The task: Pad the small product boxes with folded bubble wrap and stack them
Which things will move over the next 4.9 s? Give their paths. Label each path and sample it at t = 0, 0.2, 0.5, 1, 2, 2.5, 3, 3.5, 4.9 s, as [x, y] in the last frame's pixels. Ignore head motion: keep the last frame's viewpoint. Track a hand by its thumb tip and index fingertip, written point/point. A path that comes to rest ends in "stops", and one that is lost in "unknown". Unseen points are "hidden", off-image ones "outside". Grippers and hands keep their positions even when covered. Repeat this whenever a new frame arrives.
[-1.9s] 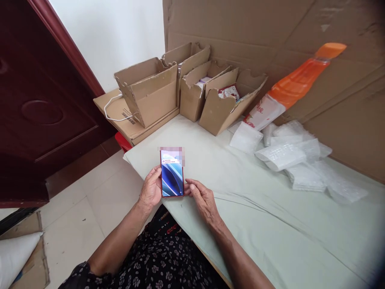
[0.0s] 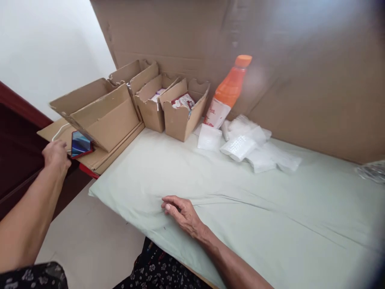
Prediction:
long bubble wrap strip: [242, 145] [242, 145] [242, 145] [242, 145] [235, 214] [236, 217] [237, 217] [235, 219] [245, 210]
right hand: [166, 205]/[160, 201] [165, 207]/[158, 202] [167, 224]/[160, 216] [253, 192]/[245, 181] [261, 206]/[254, 210] [265, 232]/[244, 205] [253, 233]/[233, 206] [251, 230]/[232, 209] [261, 208]/[254, 208]

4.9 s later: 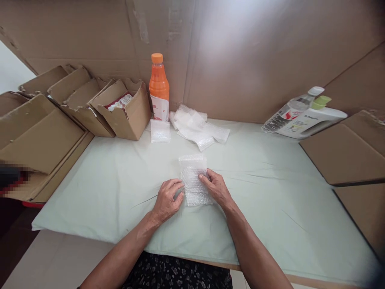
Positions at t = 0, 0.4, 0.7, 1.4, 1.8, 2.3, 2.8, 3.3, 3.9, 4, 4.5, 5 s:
long bubble wrap strip: [194, 181] [187, 189] [188, 191] [184, 196] [183, 186] [184, 192] [187, 184] [180, 178] [185, 188] [180, 188] [176, 188] [182, 186]
left hand: [181, 192]/[185, 185] [184, 194]/[187, 183] [186, 197]/[187, 185] [166, 187]/[166, 187] [127, 175]/[138, 172] [180, 211]/[174, 189] [165, 198]/[171, 191] [140, 186]/[144, 184] [132, 184]/[136, 178] [133, 185]/[136, 176] [145, 190]/[149, 182] [146, 190]/[150, 183]
right hand: [199, 175]/[197, 176] [186, 189]/[181, 180] [186, 187]/[182, 182] [189, 196]/[181, 186] [195, 189]/[190, 185] [190, 191]/[187, 191] [198, 187]/[200, 191] [210, 180]/[208, 178] [219, 171]/[219, 167] [216, 171]/[217, 168] [202, 173]/[199, 169] [153, 175]/[149, 169]

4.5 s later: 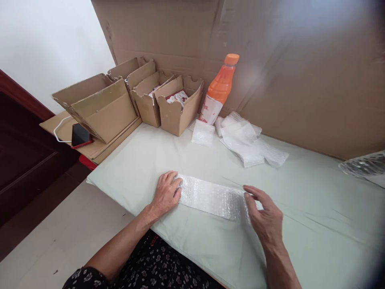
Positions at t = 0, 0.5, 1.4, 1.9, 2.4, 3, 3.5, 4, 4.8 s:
long bubble wrap strip: [212, 198] [215, 196] [204, 184] [199, 184] [217, 194] [245, 189] [251, 241] stops
cardboard box with white carton: outside outside outside outside outside outside hidden outside [266, 183]
left hand: [177, 187]/[182, 181] [178, 188]/[184, 182] [175, 185]/[180, 179] [176, 188]/[181, 180] [186, 190]/[192, 184] [215, 188]/[219, 179] [213, 223]/[223, 212] [214, 253]/[225, 240] [209, 187]/[207, 167]
right hand: [247, 194]/[243, 188] [190, 176]/[187, 169] [174, 157]/[174, 148] [198, 184]/[196, 175] [243, 201]/[243, 193] [381, 234]/outside unknown

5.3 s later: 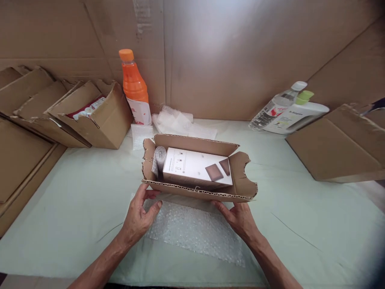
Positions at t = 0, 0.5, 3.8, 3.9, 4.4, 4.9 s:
cardboard box with white carton: [194, 171] [193, 187] hidden hidden hidden hidden
cardboard box with snack bags: [96, 115] [96, 115] [96, 115] [99, 172] [178, 161] [199, 169]
left hand: [158, 200]/[153, 185] [156, 212]/[155, 200] [27, 233]/outside [51, 222]/[32, 203] [134, 200]/[129, 176] [156, 191]/[155, 171]
right hand: [215, 198]/[214, 195] [218, 207]/[215, 203] [199, 216]/[193, 204] [155, 207]/[149, 186] [193, 197]/[199, 184] [217, 196]/[222, 191]

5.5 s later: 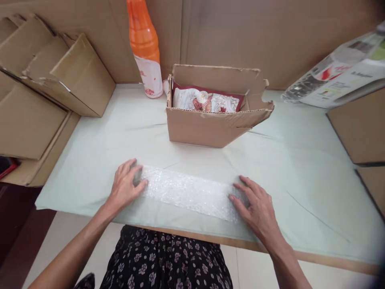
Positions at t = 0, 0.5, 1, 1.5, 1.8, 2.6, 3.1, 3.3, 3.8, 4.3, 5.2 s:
long bubble wrap strip: [189, 193] [196, 208] [189, 203] [189, 185] [187, 185] [182, 189] [175, 203] [183, 205] [206, 103] [205, 111] [202, 112]
left hand: [144, 177]/[143, 169] [169, 153]/[176, 152] [159, 215]/[178, 203] [174, 195]/[179, 178] [177, 217]/[182, 197] [170, 198]/[174, 185] [171, 204]/[165, 177] [178, 205]/[174, 177] [177, 190]/[184, 185] [166, 174]/[171, 164] [175, 147]/[171, 131]
right hand: [232, 194]/[232, 187] [216, 239]/[220, 213] [211, 256]/[199, 232] [202, 226]/[202, 206] [196, 216]/[187, 210] [193, 213]/[189, 201] [183, 211]/[185, 192] [191, 209]/[190, 201] [222, 100]/[218, 103] [290, 75]/[280, 72] [224, 107]/[211, 101]

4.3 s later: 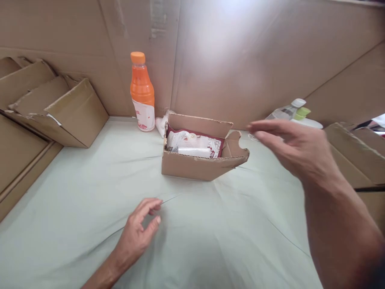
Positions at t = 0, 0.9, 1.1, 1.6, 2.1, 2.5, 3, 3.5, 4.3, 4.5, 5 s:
long bubble wrap strip: [194, 152] [190, 150] [188, 150] [184, 151] [192, 154] [192, 154] [192, 154] hidden hidden hidden hidden
cardboard box with snack bags: [199, 149] [199, 149] [199, 149] [199, 149] [199, 149] [217, 163] [273, 221] [377, 181] [300, 167] stops
cardboard box with pale purple packet: [66, 112] [66, 112] [66, 112] [66, 112] [66, 112] [66, 112] [66, 112] [66, 112] [66, 112] [66, 112] [77, 123]
left hand: [158, 215]/[163, 203] [165, 181]/[162, 165] [164, 182]/[162, 166] [164, 181]/[163, 167] [165, 181]/[158, 163] [187, 185]/[181, 167] [216, 211]/[204, 189] [232, 228]/[240, 213] [199, 238]/[210, 227] [125, 167]/[129, 154] [53, 136]/[57, 122]
right hand: [253, 136]/[246, 132] [209, 150]/[198, 143] [199, 149]/[199, 151] [195, 146]/[192, 152] [255, 157]/[253, 149] [235, 193]/[235, 185] unknown

